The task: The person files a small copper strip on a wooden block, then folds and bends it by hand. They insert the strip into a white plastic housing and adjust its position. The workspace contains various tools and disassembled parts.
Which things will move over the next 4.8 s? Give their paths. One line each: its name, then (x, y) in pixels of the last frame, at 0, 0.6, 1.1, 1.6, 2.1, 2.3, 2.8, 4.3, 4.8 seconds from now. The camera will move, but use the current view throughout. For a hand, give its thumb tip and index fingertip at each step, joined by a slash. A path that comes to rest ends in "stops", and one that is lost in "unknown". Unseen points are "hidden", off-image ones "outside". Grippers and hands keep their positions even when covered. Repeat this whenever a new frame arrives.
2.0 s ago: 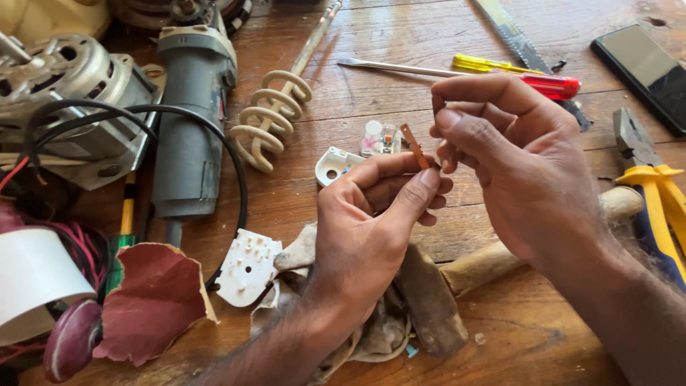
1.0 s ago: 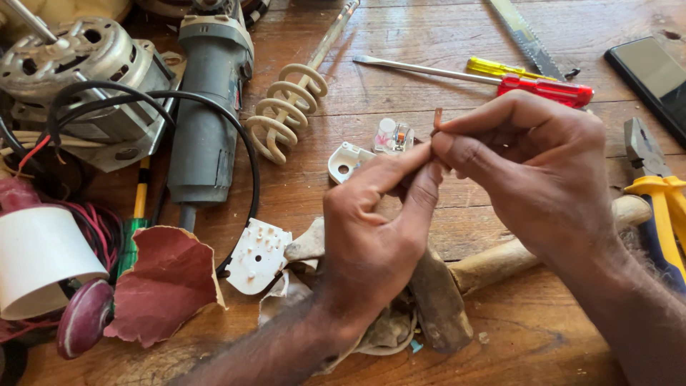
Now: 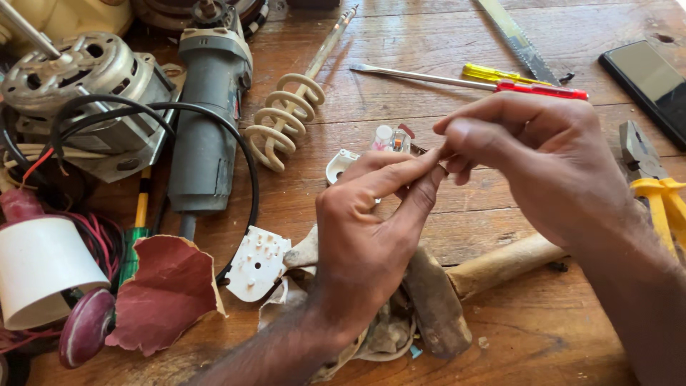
thin copper strip: (442, 161) (446, 137) (435, 138) (435, 146) (426, 133) (429, 134) (429, 139) (422, 150) (421, 151)
white plastic housing with blue component: (345, 167) (345, 167) (345, 167) (345, 167) (345, 167) (345, 167) (345, 167) (379, 192) (388, 196)
left hand: (436, 186)/(438, 155) (424, 157)/(423, 130) (427, 157)/(423, 130) (427, 162)/(438, 139) (423, 164)/(429, 132) (425, 165)/(433, 131) (428, 164)/(437, 137) (413, 228)/(376, 126) (424, 240)/(383, 129)
right hand: (463, 134)/(447, 131) (484, 124)/(460, 107) (490, 119)/(466, 116) (468, 132)/(451, 110) (430, 152)/(428, 108) (430, 149)/(430, 108) (446, 139)/(429, 112) (446, 157)/(450, 141) (437, 191)/(421, 167)

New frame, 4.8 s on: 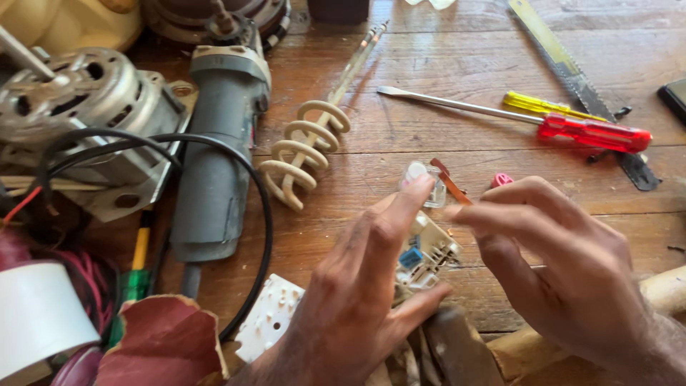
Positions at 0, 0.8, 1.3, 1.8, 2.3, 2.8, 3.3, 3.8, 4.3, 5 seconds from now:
thin copper strip: (456, 191) hidden hidden hidden hidden (442, 188) (430, 217) (426, 222) (428, 226) (422, 224)
white plastic housing with blue component: (422, 253) (422, 270) (426, 274) (424, 273) (424, 269) (415, 242) (413, 236) (414, 237) stops
left hand: (456, 295)/(420, 174) (438, 301)/(450, 172) (439, 302)/(454, 175) (441, 303)/(456, 177) (436, 302)/(448, 172) (452, 275)/(405, 144) (457, 274)/(390, 145) (454, 277)/(389, 146) (452, 281)/(403, 153) (445, 279)/(404, 175)
right hand: (471, 237)/(455, 210) (457, 269)/(425, 236) (447, 269)/(427, 239) (436, 258)/(430, 236) (444, 263)/(427, 240) (467, 248)/(452, 210) (459, 249)/(459, 226) (457, 259)/(456, 228) (455, 259)/(454, 229) (457, 264)/(447, 233)

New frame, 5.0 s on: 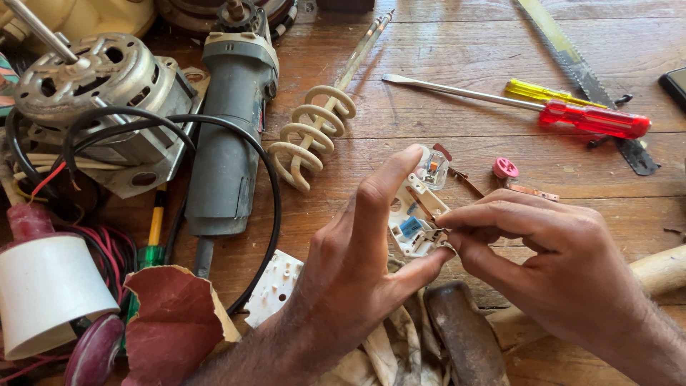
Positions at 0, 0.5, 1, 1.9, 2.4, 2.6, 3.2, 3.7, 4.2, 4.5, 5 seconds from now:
thin copper strip: (424, 208) (424, 207) (431, 206) (441, 205) (433, 211) (433, 211) (435, 218) (437, 207) (459, 201) (486, 161) (482, 159)
left hand: (446, 259)/(408, 155) (447, 261)/(408, 152) (448, 258)/(404, 150) (452, 257)/(398, 143) (461, 260)/(398, 145) (455, 263)/(397, 156) (454, 262)/(412, 165) (453, 264)/(405, 162) (457, 268)/(403, 164) (451, 259)/(415, 168) (436, 247)/(423, 170)
right hand: (458, 247)/(448, 217) (458, 244)/(451, 216) (471, 246)/(453, 208) (479, 217)/(482, 194) (465, 232)/(472, 220) (465, 237)/(468, 221) (466, 246)/(464, 233) (476, 232)/(472, 218) (492, 213)/(484, 204) (526, 181)/(519, 182) (522, 179)/(512, 179)

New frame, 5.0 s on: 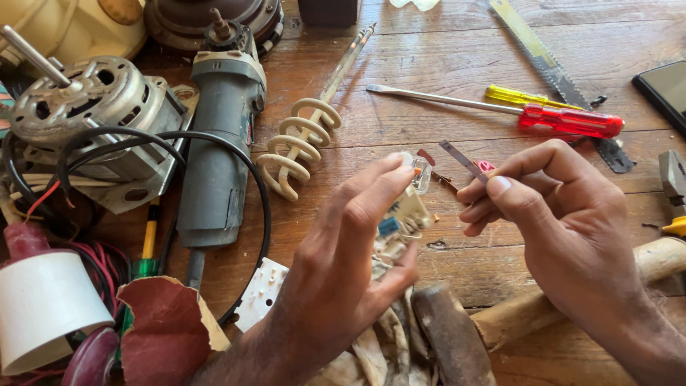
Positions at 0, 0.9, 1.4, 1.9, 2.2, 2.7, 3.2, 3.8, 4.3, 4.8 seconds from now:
thin copper strip: (465, 162) (447, 197) (449, 196) (449, 196) (447, 196) (446, 197) (447, 196) hidden hidden (445, 243)
white plastic housing with blue component: (399, 221) (383, 225) (376, 185) (374, 173) (355, 156) (343, 158) (349, 170) (385, 197) (391, 197) (403, 202)
left hand: (422, 249)/(402, 175) (399, 255)/(391, 175) (395, 211)/(378, 157) (380, 203)/(370, 161) (374, 197)/(358, 137) (363, 191)/(369, 144) (351, 202)/(371, 163) (341, 192)/(386, 149) (357, 189)/(395, 142) (367, 199)/(408, 139)
right hand: (503, 179)/(495, 181) (491, 182)/(485, 182) (494, 176)/(487, 175) (493, 178)/(486, 178) (493, 179)/(486, 179) (492, 181)/(486, 180) (492, 177)/(488, 177) (521, 198)/(530, 166) (480, 239)/(490, 221) (485, 244)/(499, 236)

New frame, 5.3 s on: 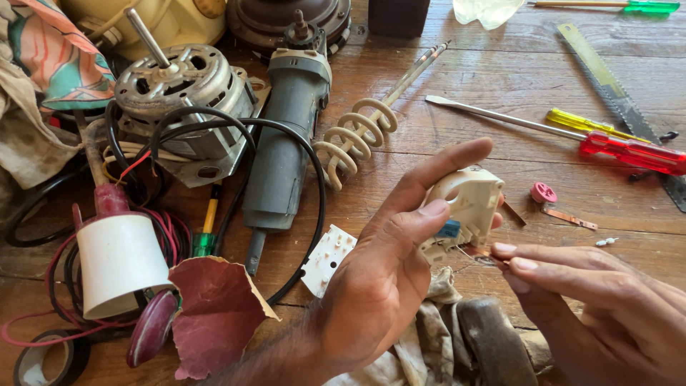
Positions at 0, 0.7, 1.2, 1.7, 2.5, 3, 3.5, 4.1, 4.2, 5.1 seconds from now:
thin copper strip: (486, 259) (476, 265) (504, 256) (476, 262) (514, 250) (522, 254) (503, 258) (475, 235) (472, 234) (470, 230)
white plastic housing with blue component: (463, 211) (467, 220) (457, 211) (470, 221) (444, 218) (448, 215) (461, 236) (458, 229) stops
left hand: (436, 207)/(483, 146) (435, 216)/(486, 165) (428, 207)/(476, 155) (441, 218)/(493, 165) (410, 197)/(475, 162) (413, 199)/(470, 158) (425, 217)/(447, 174) (432, 245)/(447, 173) (432, 243)/(448, 170) (428, 245)/(443, 170)
right hand: (511, 271)/(525, 260) (510, 282)/(514, 270) (520, 266)/(537, 253) (497, 283)/(505, 259) (535, 263)/(550, 247) (538, 259)/(570, 252) (520, 261)/(551, 249) (498, 266)/(520, 252) (495, 267)/(517, 249) (500, 268)/(515, 244)

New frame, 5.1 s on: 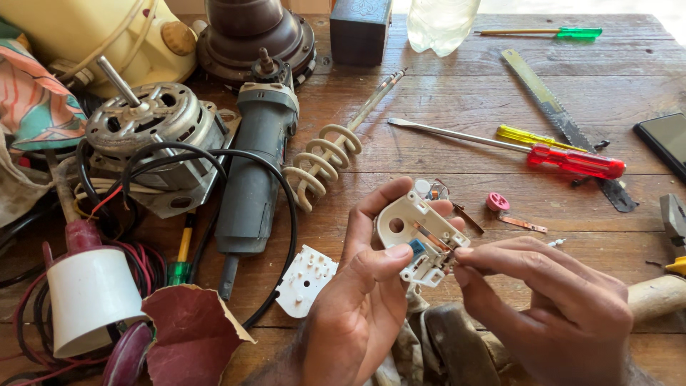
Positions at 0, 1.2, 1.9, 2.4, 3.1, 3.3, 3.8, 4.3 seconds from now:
thin copper strip: (434, 239) (425, 231) (402, 237) (404, 235) (416, 230) (420, 228) (429, 230) (426, 228)
white plastic housing with blue component: (420, 238) (398, 224) (383, 232) (388, 230) (398, 221) (408, 219) stops
left hand: (394, 256)/(405, 185) (418, 272)/(388, 173) (400, 274)/(374, 182) (400, 280)/(380, 179) (410, 269)/(391, 172) (420, 268)/(403, 167) (426, 266)/(402, 168) (424, 264)/(399, 168)
right hand: (464, 273)/(474, 249) (454, 269)/(459, 241) (422, 277)/(427, 257) (428, 280)/(429, 257) (434, 265)/(433, 242) (441, 261)/(448, 242) (459, 256)/(467, 241) (474, 259)/(485, 246)

